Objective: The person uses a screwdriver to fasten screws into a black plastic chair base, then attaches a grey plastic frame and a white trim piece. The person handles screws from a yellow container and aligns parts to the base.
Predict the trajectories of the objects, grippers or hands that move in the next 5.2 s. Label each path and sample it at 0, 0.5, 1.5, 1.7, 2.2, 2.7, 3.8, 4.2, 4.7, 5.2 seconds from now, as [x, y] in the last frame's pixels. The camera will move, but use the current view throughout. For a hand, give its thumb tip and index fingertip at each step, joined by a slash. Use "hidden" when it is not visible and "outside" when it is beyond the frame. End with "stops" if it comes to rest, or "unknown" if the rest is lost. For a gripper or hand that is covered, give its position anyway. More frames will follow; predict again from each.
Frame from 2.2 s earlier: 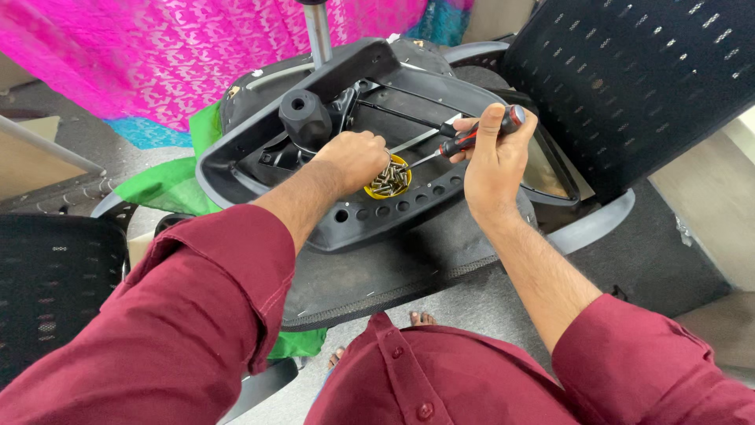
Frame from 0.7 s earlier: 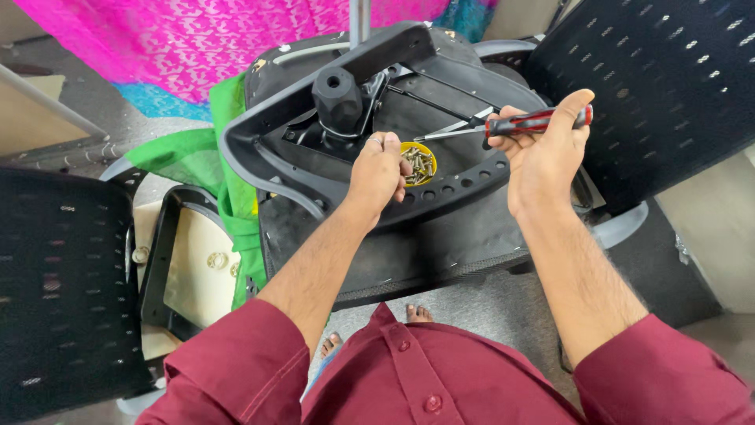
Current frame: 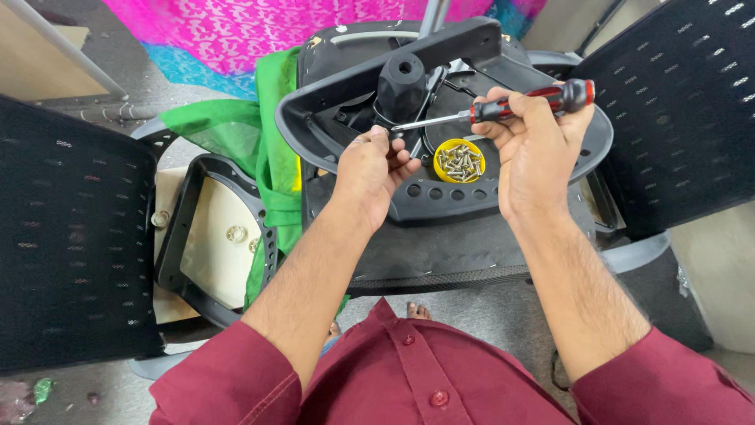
red and black screwdriver: [493, 111] [470, 102] [453, 86] [441, 92] [406, 97] [384, 94] [354, 99] [332, 101] [309, 89] [317, 89]
grey plastic armrest frame with holes: [434, 205] [434, 205] [434, 205] [434, 205] [428, 209] [416, 207] stops
small metal screw: [392, 130] [378, 127] [354, 136] [352, 142] [338, 149] [330, 147] [322, 155] stops
left hand: [380, 127]/[392, 135] [369, 123]/[381, 137] [344, 133]/[350, 137] [310, 134]/[299, 145] [323, 150]/[314, 153] [320, 147]/[324, 148] [318, 151]/[319, 148] [319, 152]/[321, 148] [319, 152]/[318, 151] [320, 154]/[317, 153]
right hand: [521, 96]/[550, 86] [491, 84]/[560, 51] [435, 99]/[538, 32] [420, 105]/[513, 34] [391, 105]/[461, 39] [366, 110]/[419, 34] [336, 116]/[358, 38] [323, 123]/[317, 47] [300, 104]/[293, 44] [302, 99]/[308, 53]

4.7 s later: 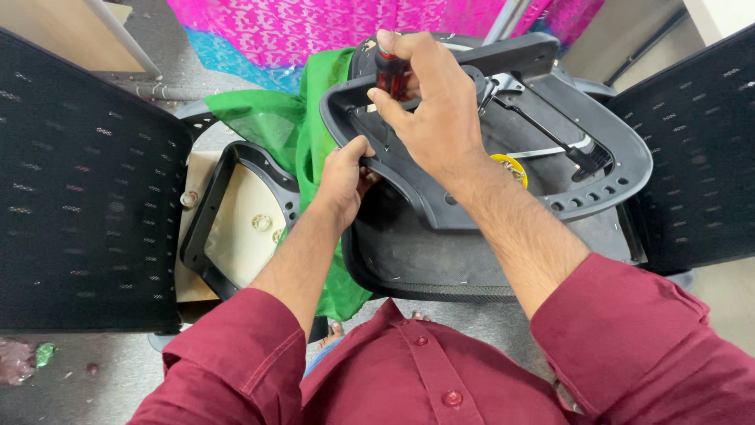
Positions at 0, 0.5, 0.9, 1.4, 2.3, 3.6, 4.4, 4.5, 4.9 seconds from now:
right hand: [376, 96]/[386, 37] [377, 92]/[396, 48] [375, 90]/[390, 47] [367, 96]/[387, 56] [369, 102]/[383, 52] [379, 100]/[410, 56] [383, 104]/[412, 59] stops

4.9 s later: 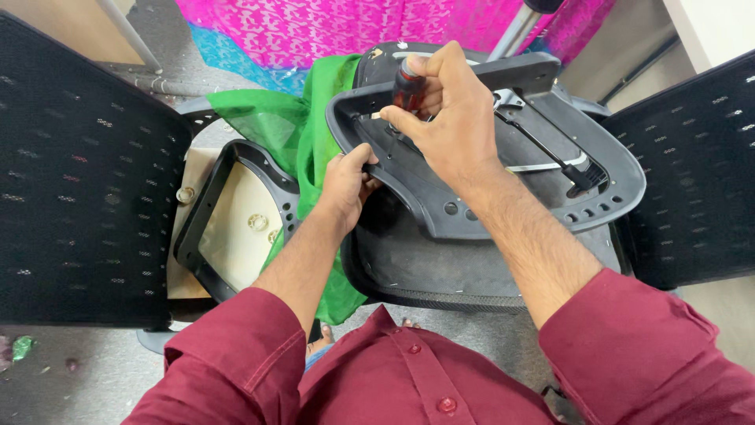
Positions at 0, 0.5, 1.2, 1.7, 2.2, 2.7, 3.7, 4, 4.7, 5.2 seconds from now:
right hand: [385, 114]/[419, 72] [379, 118]/[413, 82] [396, 115]/[430, 73] [390, 111]/[418, 67] [382, 114]/[412, 69] [389, 111]/[424, 74] [398, 115]/[435, 73] [399, 115]/[433, 73] [388, 124]/[422, 84] [396, 119]/[427, 83]

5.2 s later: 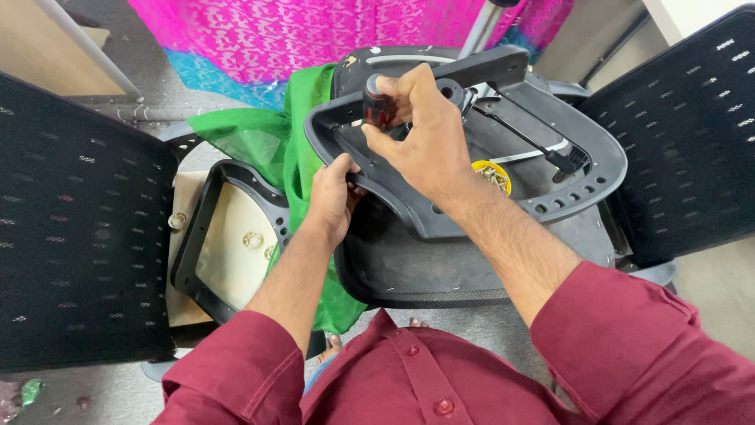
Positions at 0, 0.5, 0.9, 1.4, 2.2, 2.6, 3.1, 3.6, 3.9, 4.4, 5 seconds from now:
red and black screwdriver: [377, 112] [365, 109] [369, 108] [370, 108] [387, 109] [425, 119] [532, 156] [608, 178] [612, 188] [619, 185] [577, 157]
grey plastic armrest frame with holes: [439, 222] [437, 223] [438, 222] [437, 222] [436, 223] [437, 221] [459, 230] stops
left hand: [352, 162]/[353, 165] [352, 163]/[349, 163] [349, 162]/[351, 165] [349, 160]/[352, 165] [350, 159]/[356, 167] [348, 158]/[353, 164] [356, 158]/[329, 147] [480, 178]/[474, 173] [483, 173]/[486, 166] [485, 178]/[481, 174] [478, 172]/[470, 172]
right hand: [365, 127]/[391, 89] [354, 124]/[375, 88] [355, 123]/[381, 84] [359, 126]/[383, 87] [377, 128]/[407, 84] [414, 133]/[457, 97] [518, 162]/[576, 149] [610, 178]/[684, 176] [602, 189]/[668, 191] [608, 186]/[675, 190] [565, 160]/[624, 157]

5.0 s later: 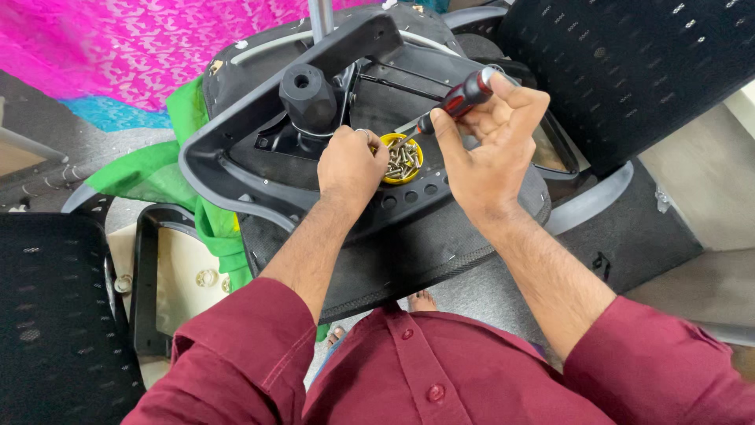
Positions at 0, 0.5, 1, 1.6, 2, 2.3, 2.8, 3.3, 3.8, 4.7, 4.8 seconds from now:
red and black screwdriver: [448, 107] [435, 107] [442, 104] [445, 102] [434, 92] [400, 95] [335, 111] [316, 118] [309, 111] [315, 108] [318, 109]
small metal screw: hidden hidden hidden hidden hidden [309, 148] [265, 167] [266, 174] [264, 181] [238, 182] [241, 180]
left hand: [382, 147]/[376, 149] [380, 152]/[376, 149] [392, 153]/[389, 144] [400, 148]/[391, 146] [355, 146]/[353, 142] [303, 152]/[302, 143] [255, 172]/[260, 157] [259, 180]/[247, 168] [260, 182]/[245, 182] [227, 180]/[213, 180] [223, 175]/[203, 186]
right hand: [440, 114]/[492, 92] [424, 114]/[473, 83] [435, 108]/[485, 83] [437, 109]/[488, 73] [436, 91]/[501, 61] [406, 84]/[479, 47] [343, 95]/[407, 44] [322, 100]/[393, 39] [305, 114]/[373, 45] [312, 108]/[383, 38] [316, 108]/[387, 38]

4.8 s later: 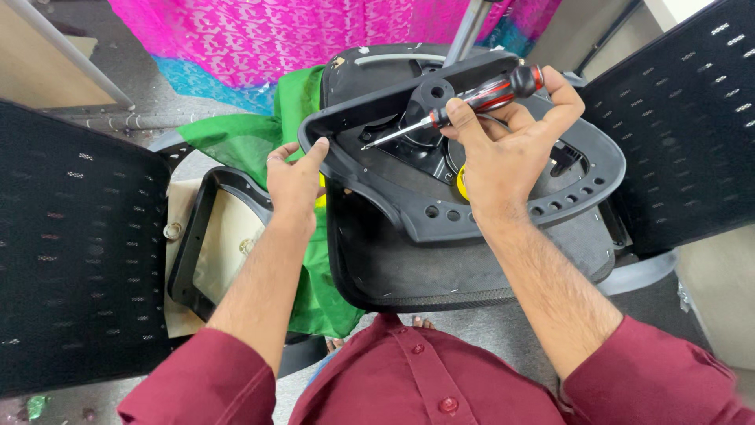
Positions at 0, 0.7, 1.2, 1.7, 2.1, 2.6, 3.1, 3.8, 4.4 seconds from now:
red and black screwdriver: [455, 110] [417, 97] [323, 75] [314, 77] [311, 81] [319, 80] [330, 74] [398, 69] [430, 76]
grey plastic armrest frame with holes: [446, 227] [433, 225] [416, 222] [417, 226] [419, 229] [422, 233] [423, 233] [433, 228] [437, 225]
small metal screw: [365, 148] [346, 149] [305, 138] [302, 139] [303, 142] [303, 143] [302, 139] [332, 125] [346, 116]
left hand: [324, 143]/[297, 148] [315, 142]/[323, 135] [318, 146]/[321, 142] [318, 150]/[315, 144] [320, 151]/[317, 145] [322, 154]/[317, 147] [323, 157]/[315, 148] [321, 146]/[270, 118] [352, 121]/[345, 115]
right hand: [458, 108]/[537, 72] [408, 98]/[482, 58] [315, 89]/[344, 23] [308, 92]/[329, 24] [305, 96]/[323, 31] [313, 92]/[335, 27] [322, 85]/[358, 23] [392, 66]/[460, 18] [433, 66]/[507, 35]

